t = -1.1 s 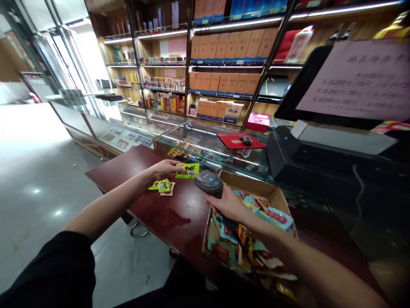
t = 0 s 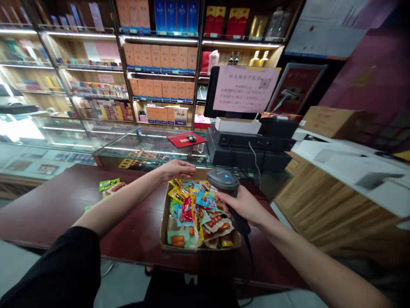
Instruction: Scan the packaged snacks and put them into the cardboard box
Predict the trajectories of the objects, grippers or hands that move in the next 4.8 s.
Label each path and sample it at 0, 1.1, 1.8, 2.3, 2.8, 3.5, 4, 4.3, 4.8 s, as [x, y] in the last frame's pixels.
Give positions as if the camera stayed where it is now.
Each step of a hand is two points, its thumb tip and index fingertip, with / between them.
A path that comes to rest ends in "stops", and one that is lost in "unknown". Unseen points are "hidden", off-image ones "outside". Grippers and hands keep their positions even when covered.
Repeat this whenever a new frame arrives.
gray barcode scanner: [225, 184] [137, 185] [146, 193] [157, 195] [167, 194] [213, 189] [208, 191] [168, 189] [144, 190]
green snack packet: [113, 200] [113, 200] [117, 203] [120, 206] [137, 186] [185, 177] hidden hidden hidden
left hand: [194, 170]/[194, 169] [119, 200]/[117, 192] unknown
right hand: [214, 194]/[222, 201] [126, 197]/[134, 201] [137, 207]/[145, 209] [149, 209]/[156, 213] [161, 209]/[168, 209] [204, 200]/[213, 207] [198, 203]/[206, 209] [160, 202]/[167, 205] [137, 203]/[143, 207]

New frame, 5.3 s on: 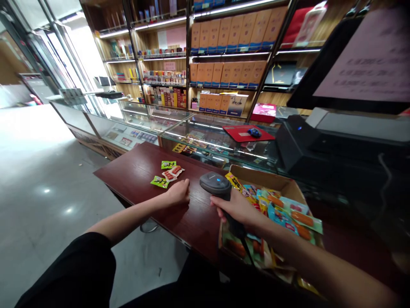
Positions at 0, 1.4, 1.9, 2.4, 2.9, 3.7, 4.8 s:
gray barcode scanner: [217, 187] [264, 199] [352, 231] [275, 202] [210, 186] [221, 186] [285, 222]
green snack packet: [168, 164] [168, 164] [168, 164] [168, 164] [169, 165] [198, 177] [230, 174]
green snack packet: [160, 181] [160, 181] [160, 181] [160, 181] [160, 181] [190, 202] [185, 199]
small sausage packet: [177, 171] [177, 171] [177, 171] [177, 171] [177, 171] [203, 186] [211, 193]
left hand: [188, 196]/[189, 189] [219, 180]/[213, 173] [282, 180]/[275, 175] [220, 168]/[217, 165] [174, 172]/[171, 167] [204, 191]/[203, 187] [233, 178]/[228, 170]
right hand: [209, 199]/[214, 205] [252, 212]/[262, 220] [329, 238]/[342, 251] [262, 214]/[273, 224] [203, 197]/[208, 202] [213, 199]/[218, 204] [272, 236]/[280, 245]

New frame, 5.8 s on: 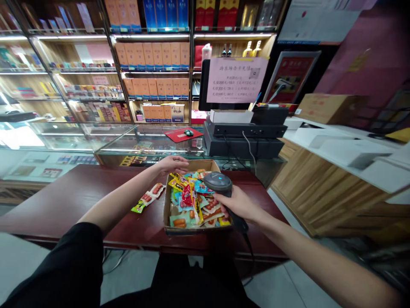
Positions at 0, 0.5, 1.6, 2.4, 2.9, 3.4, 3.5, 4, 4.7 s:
gray barcode scanner: [219, 185] [179, 181] [168, 179] [173, 178] [228, 176] [210, 182] [194, 182] [160, 188] [160, 188]
small sausage packet: [157, 190] [157, 190] [148, 175] [155, 172] hidden hidden hidden hidden hidden
left hand: [189, 165]/[186, 163] [159, 186]/[158, 182] [147, 174]/[143, 176] [153, 170]/[150, 171] [196, 156]/[194, 160] [176, 161]/[174, 163] [160, 166]/[158, 168] [140, 190]/[140, 189] [145, 203]/[148, 196]
right hand: [212, 196]/[218, 200] [175, 191]/[181, 197] [163, 190]/[170, 192] [168, 190]/[174, 193] [218, 186]/[225, 191] [203, 193]/[209, 198] [188, 194]/[194, 199] [157, 201]/[161, 204] [156, 201]/[160, 203]

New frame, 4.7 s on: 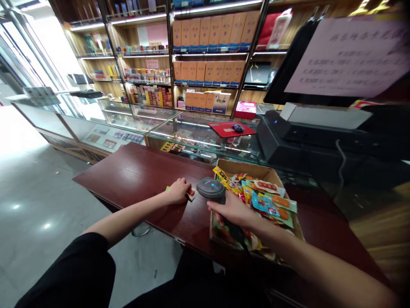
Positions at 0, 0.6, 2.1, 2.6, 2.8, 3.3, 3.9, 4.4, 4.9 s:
gray barcode scanner: [213, 191] hidden [323, 211] [234, 187] [212, 185] [195, 185] [207, 176] [215, 171] [244, 182]
green snack packet: [168, 189] [168, 189] [168, 189] [168, 189] [168, 189] [175, 195] [182, 174] [187, 164] [207, 167]
small sausage packet: [191, 193] [193, 173] hidden [289, 202] stops
left hand: [186, 197]/[189, 190] [192, 172]/[188, 168] [263, 174]/[256, 170] [194, 173]/[190, 170] [179, 179]/[174, 177] [174, 198]/[166, 191] [185, 176]/[185, 173] [190, 165]/[189, 162] [210, 167]/[208, 164]

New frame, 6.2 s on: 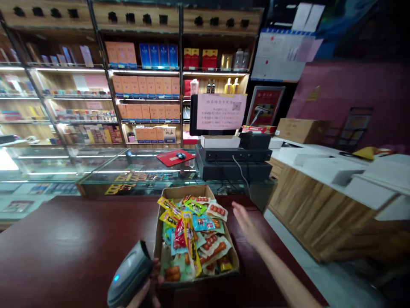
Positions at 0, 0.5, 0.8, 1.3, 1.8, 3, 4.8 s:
gray barcode scanner: hidden [93, 307] [102, 299] [108, 267] [128, 231] [157, 213] outside
shallow cardboard box: [194, 236] [169, 247] [171, 245] [173, 239] [205, 239] [212, 199] [136, 226]
small sausage packet: [217, 210] [217, 210] [199, 245] hidden hidden hidden hidden
pile of assorted snack packets: [193, 236] [168, 245] [169, 244] [172, 237] [201, 218] hidden [204, 220]
right hand: [234, 207]/[228, 203] [218, 275]/[213, 265] [205, 268]/[198, 241] [208, 248]/[212, 233] [240, 231]/[261, 232] [242, 193]/[238, 197] [132, 268]/[134, 265]

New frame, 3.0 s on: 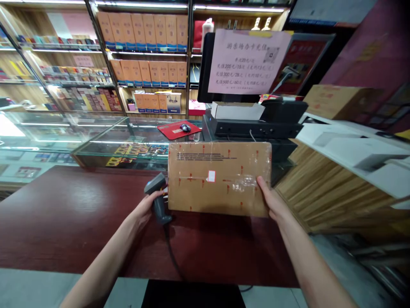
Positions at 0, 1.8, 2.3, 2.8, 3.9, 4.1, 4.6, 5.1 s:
gray barcode scanner: [157, 190] [81, 307] [134, 262] [208, 200] [237, 169] [235, 161] [210, 176] [210, 175]
shallow cardboard box: [219, 179] [132, 205] [135, 208] stops
blue snack packet: hidden [183, 182] [183, 182] [183, 182] [183, 182] [183, 182] [183, 167] [184, 166]
left hand: [165, 191]/[168, 186] [109, 304]/[124, 295] [157, 269]/[163, 268] [227, 214]/[222, 208] [183, 178]/[178, 176] [182, 186]/[181, 179] [182, 165]/[174, 163] [184, 166]/[178, 165]
right hand: [257, 176]/[250, 179] [132, 241]/[133, 239] [184, 275]/[178, 262] unknown

